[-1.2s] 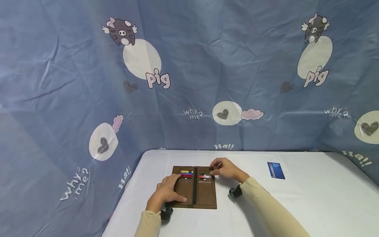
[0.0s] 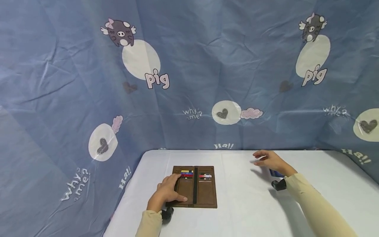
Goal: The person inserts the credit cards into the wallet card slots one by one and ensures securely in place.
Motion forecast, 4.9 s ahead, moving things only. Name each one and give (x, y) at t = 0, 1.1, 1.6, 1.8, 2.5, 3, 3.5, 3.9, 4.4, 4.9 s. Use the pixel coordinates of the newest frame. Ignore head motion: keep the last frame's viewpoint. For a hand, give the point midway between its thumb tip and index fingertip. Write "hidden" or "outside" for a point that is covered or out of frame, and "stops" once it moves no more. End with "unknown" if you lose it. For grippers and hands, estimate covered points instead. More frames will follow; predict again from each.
blue credit card: (277, 171) (274, 171) (274, 172) (273, 172) (273, 170) (274, 169) (273, 168) (273, 169) (263, 162) (243, 159)
right hand: (249, 159) (268, 167) (267, 168) (267, 169) (268, 166) (271, 162) (271, 161) (270, 163) (259, 158) (239, 154)

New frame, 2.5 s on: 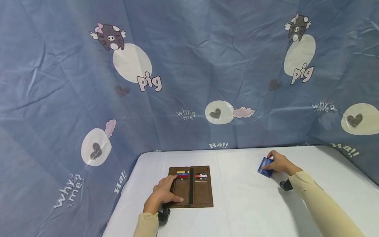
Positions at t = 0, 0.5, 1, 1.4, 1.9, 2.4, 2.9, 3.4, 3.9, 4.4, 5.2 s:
blue credit card: (266, 167) (267, 166) (266, 165) (266, 166) (256, 159) (237, 158) (217, 158) (204, 161) (199, 163) (201, 165) (202, 170)
right hand: (262, 164) (264, 159) (265, 159) (264, 160) (253, 156) (233, 153) (213, 153) (202, 156) (197, 160) (198, 162) (199, 169)

